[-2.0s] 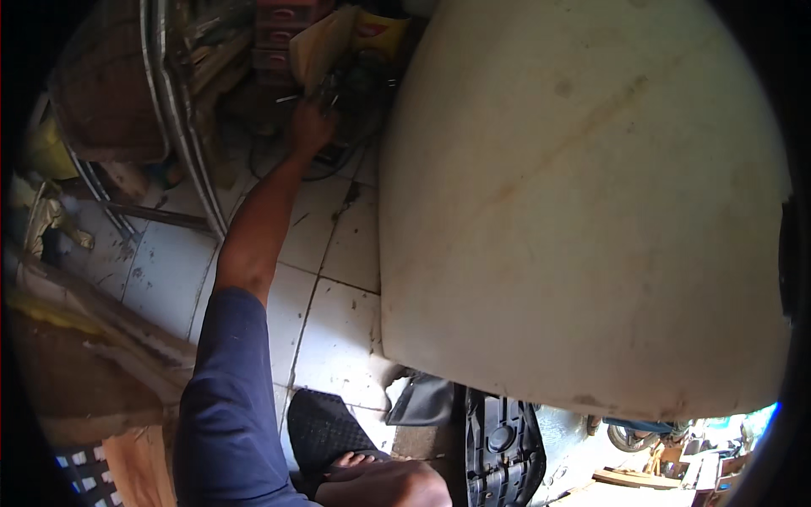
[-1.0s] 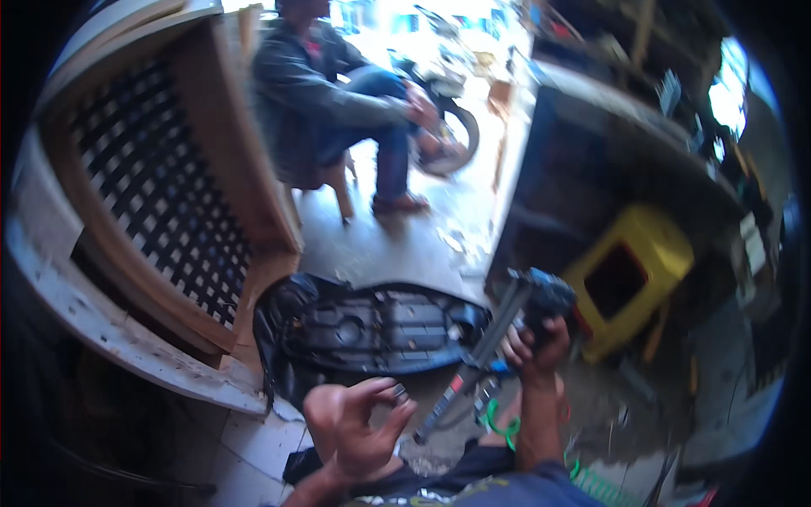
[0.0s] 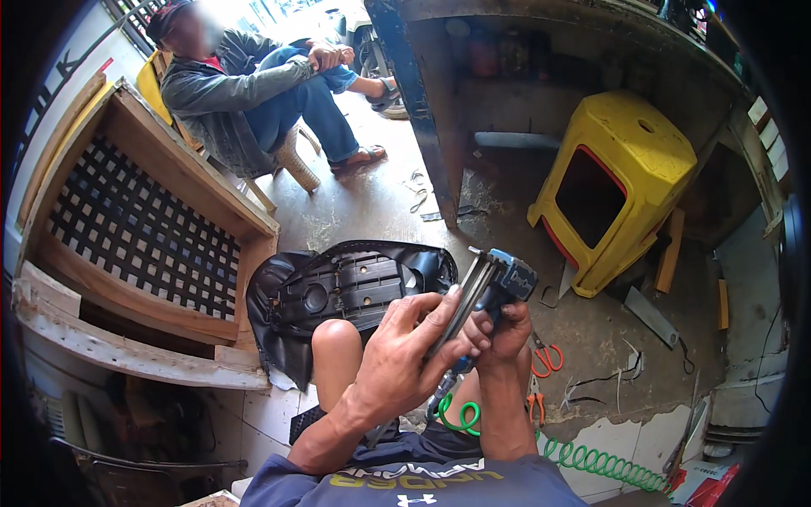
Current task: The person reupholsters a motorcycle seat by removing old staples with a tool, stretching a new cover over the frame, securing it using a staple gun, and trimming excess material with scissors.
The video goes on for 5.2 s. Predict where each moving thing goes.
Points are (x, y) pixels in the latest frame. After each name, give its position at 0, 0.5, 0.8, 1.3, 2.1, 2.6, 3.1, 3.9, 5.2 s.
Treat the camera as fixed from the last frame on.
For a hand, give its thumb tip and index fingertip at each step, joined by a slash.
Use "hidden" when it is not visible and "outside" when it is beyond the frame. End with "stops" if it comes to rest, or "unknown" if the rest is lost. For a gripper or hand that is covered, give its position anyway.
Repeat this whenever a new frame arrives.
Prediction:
black motorcycle seat: (362, 286) (362, 286) (362, 286) (362, 286) (353, 263) (345, 351) (341, 356) (338, 361) (334, 358)
blue pneumatic staple gun: (484, 302) (438, 322) (433, 303) (425, 290) (534, 293) (476, 285) (427, 251) (393, 257) (406, 263)
left hand: (457, 337)/(457, 295) (371, 327)/(400, 306) (356, 336)/(302, 278) (343, 245)/(339, 231) (327, 332)/(324, 308) (394, 408)/(408, 378) (394, 408)/(410, 379) (403, 413)/(415, 382) (400, 401)/(414, 375)
right hand: (513, 309)/(479, 290) (527, 299)/(506, 316) (544, 296)/(518, 306) (554, 302)/(523, 272) (601, 330)/(577, 311) (518, 327)/(529, 324) (477, 292)/(497, 292) (451, 295)/(472, 289) (472, 292)/(488, 289)

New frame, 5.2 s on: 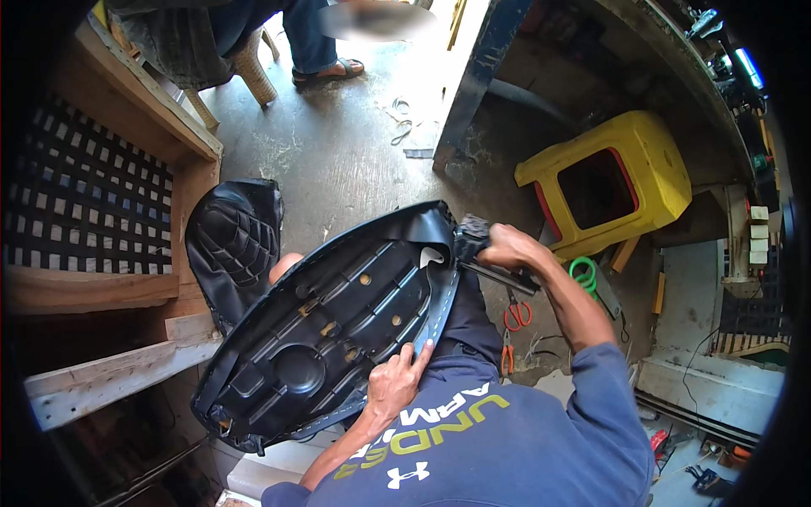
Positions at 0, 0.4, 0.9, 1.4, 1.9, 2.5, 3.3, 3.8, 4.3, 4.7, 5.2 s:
black motorcycle seat: (332, 327) (339, 327) (361, 374) (344, 324) (331, 316) (335, 327) (342, 331) (328, 321) stops
blue pneumatic staple gun: (484, 250) (537, 290) (543, 343) stops
orange-handled scissors: (516, 311) (516, 311) (524, 313) (524, 314) (552, 295) (547, 292) (553, 314) (536, 333) (528, 344) (522, 354) (508, 366)
left hand: (413, 369)/(429, 342) (407, 382)/(429, 350) (359, 324)/(336, 232) (478, 311)/(478, 290) (451, 261)/(435, 252) (449, 290)/(446, 284) (467, 316)/(468, 310) (471, 333)/(472, 328) (480, 340)/(479, 333) (486, 351)/(485, 344) (490, 352)/(487, 345)
right hand: (486, 256)/(497, 254) (532, 296)/(540, 290) (501, 314)/(511, 301) (500, 318)/(507, 314) (500, 288)/(496, 296) (493, 283)/(491, 300) (495, 305)/(498, 317) (487, 305)/(494, 313) (486, 303)/(492, 316) (494, 305)/(495, 320) (483, 304)/(488, 317)

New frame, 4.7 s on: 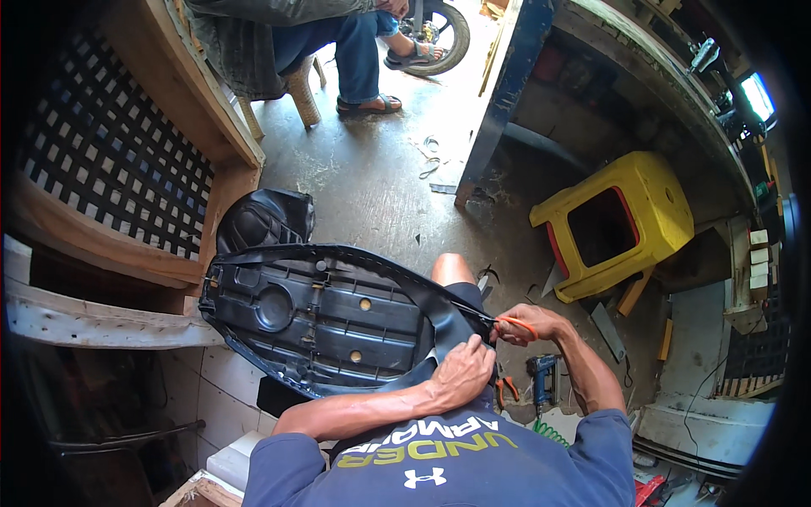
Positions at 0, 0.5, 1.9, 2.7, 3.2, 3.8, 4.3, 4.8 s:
orange-handled scissors: (502, 323) (495, 324) (477, 306) (458, 291) (451, 288) (427, 272) (505, 288) (521, 322)
vinyl offcut with pale backing: hidden hidden (453, 339) (458, 344) (460, 346) (461, 345) (473, 265) (366, 150)
left hand: (483, 367)/(482, 360) (487, 368)/(484, 361) (499, 401)/(502, 389) (492, 423)/(498, 413) (494, 423)/(504, 413) (511, 418)/(510, 413) (418, 258)/(417, 254) (472, 332)/(472, 324)
right hand: (494, 324)/(494, 341) (483, 322)/(489, 338) (462, 310)/(467, 323) (441, 294)/(450, 312) (439, 287)/(447, 308) (410, 276)/(429, 295) (486, 277)/(483, 294) (513, 325)/(519, 334)

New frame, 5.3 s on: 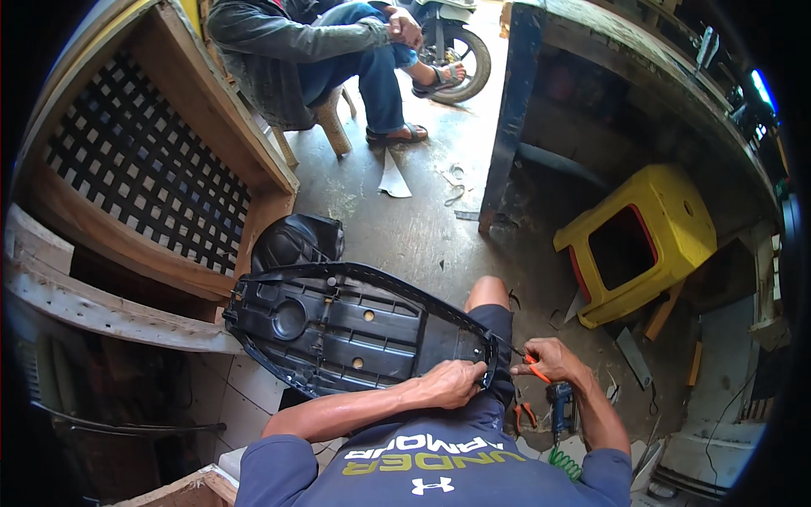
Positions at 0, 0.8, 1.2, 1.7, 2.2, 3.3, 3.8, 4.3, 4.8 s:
black motorcycle seat: (361, 332) (361, 334) (360, 336) (356, 332) (355, 331) (346, 309) (335, 322) (344, 319) (353, 322)
orange-handled scissors: (530, 363) (516, 378) (515, 381) (507, 381) (514, 371) (482, 382) (449, 395) (420, 401) (520, 359)
dark vinyl offcut: hidden hidden hidden hidden (482, 365) (472, 352) (477, 350) (541, 298) (465, 223)
left hand: (478, 388)/(475, 377) (465, 374)/(472, 368) (475, 370)/(481, 367) (491, 359)/(494, 357) (498, 352)/(499, 348) (495, 331)/(502, 328) (502, 330)/(506, 333) (515, 256)/(523, 252) (302, 234)/(301, 227)
right hand: (514, 376)/(535, 363) (507, 386)/(521, 366) (507, 386)/(521, 372) (490, 394)/(514, 372) (496, 388)/(528, 357) (454, 394)/(474, 378) (421, 405)/(456, 390) (391, 414)/(424, 397) (479, 372)/(498, 364)

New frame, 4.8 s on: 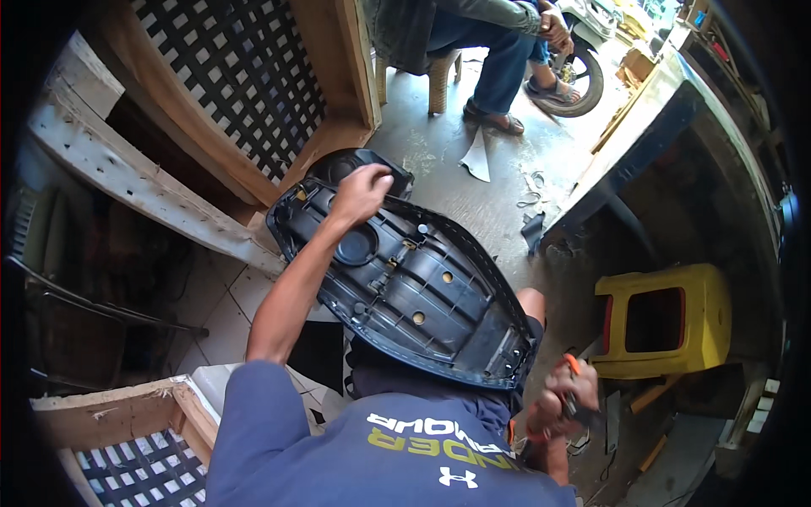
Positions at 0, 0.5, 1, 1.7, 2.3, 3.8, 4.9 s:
black motorcycle seat: (405, 285) (397, 276) (406, 273) (406, 268) (377, 293) (514, 294) (445, 361)
orange-handled scissors: (573, 387) (514, 287) (523, 217) (500, 250) (447, 382) (571, 457) (571, 457)
left hand: (387, 175)/(385, 167) (351, 300)/(351, 287) (343, 281)/(348, 277) (339, 252)/(335, 243) (360, 235)/(368, 194) (457, 277)/(478, 237) (449, 326)/(467, 274)
right hand: (543, 388)/(553, 384) (514, 281)/(525, 279) (519, 226)/(535, 220) (483, 240)/(494, 255) (432, 371)/(438, 372) (584, 453)/(588, 455) (638, 483)/(646, 494)

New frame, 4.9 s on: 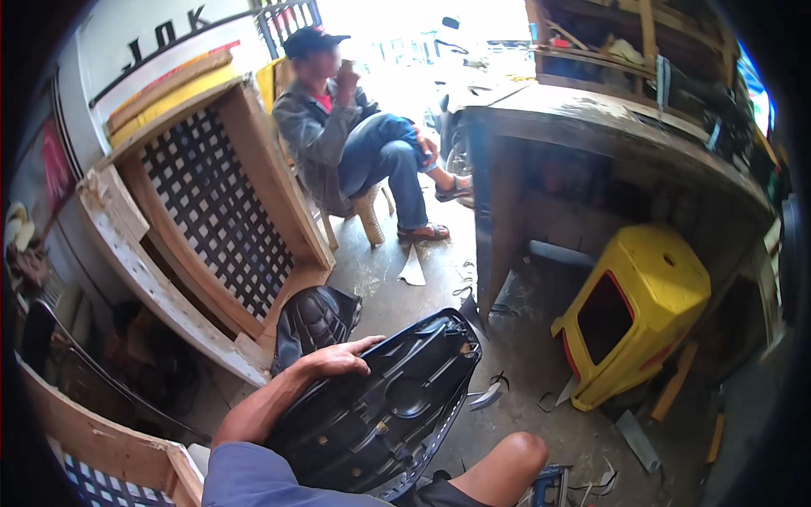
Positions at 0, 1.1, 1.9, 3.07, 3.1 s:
black motorcycle seat: (378, 408) (374, 388) (402, 394) (383, 389) (384, 390)
orange-handled scissors: (584, 498) (584, 498) (584, 498) (516, 420) (514, 396)
left hand: (369, 375)/(386, 341) (361, 349)/(386, 331) (377, 352)/(386, 343) (450, 412)/(450, 409) (453, 412)/(454, 409)
right hand: (690, 484)/(708, 487) (435, 426)/(459, 427) (559, 505)/(574, 502) (525, 437)/(523, 428) (520, 412)/(523, 396)

